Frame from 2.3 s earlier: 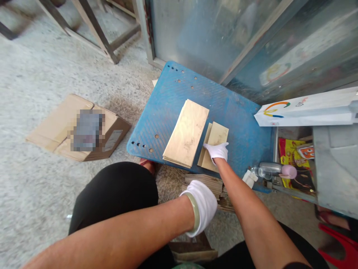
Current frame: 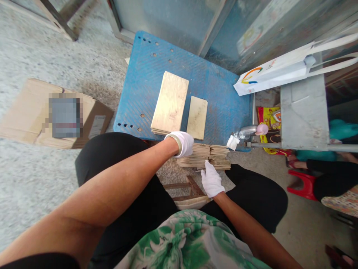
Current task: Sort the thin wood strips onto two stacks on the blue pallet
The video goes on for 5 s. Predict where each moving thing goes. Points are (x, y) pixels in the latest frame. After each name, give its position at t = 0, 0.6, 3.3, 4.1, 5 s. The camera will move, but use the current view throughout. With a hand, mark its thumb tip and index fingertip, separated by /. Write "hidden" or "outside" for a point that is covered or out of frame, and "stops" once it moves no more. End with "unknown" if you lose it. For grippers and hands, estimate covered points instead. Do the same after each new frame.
thin wood strip: hidden hidden (209, 134) (195, 113) (194, 113)
right hand: (204, 171)/(206, 162) (206, 170)/(209, 161) (195, 146)/(223, 129) (187, 117)/(210, 113) (205, 125)/(209, 123)

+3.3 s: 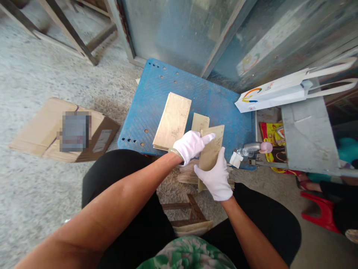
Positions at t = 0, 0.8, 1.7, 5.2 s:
thin wood strip: (210, 155) (198, 130) stops
right hand: (196, 165)/(225, 148) (190, 134)/(212, 129) (207, 143)/(211, 140) (199, 138)/(221, 131)

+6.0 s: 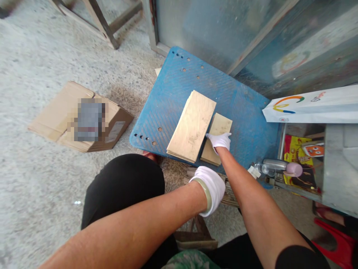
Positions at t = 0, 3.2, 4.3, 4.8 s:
thin wood strip: hidden hidden (198, 197) (204, 180)
left hand: (210, 201)/(213, 193) (192, 212)/(191, 202) (210, 212)/(196, 201) unknown
right hand: (206, 135)/(231, 134) (207, 204)/(207, 204) (200, 217)/(222, 188) (192, 211)/(228, 186)

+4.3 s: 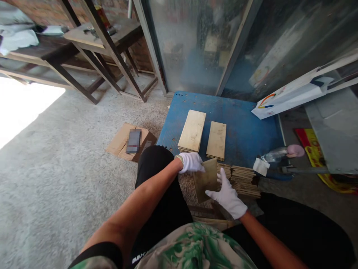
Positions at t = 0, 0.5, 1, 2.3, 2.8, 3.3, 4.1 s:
thin wood strip: (206, 179) (208, 166) (225, 145) (218, 138) stops
right hand: (208, 190)/(223, 170) (199, 182)/(222, 161) (213, 146)/(235, 138) (210, 132)/(227, 128) (230, 160)/(234, 158) (229, 189)/(227, 181) (228, 193)/(228, 187)

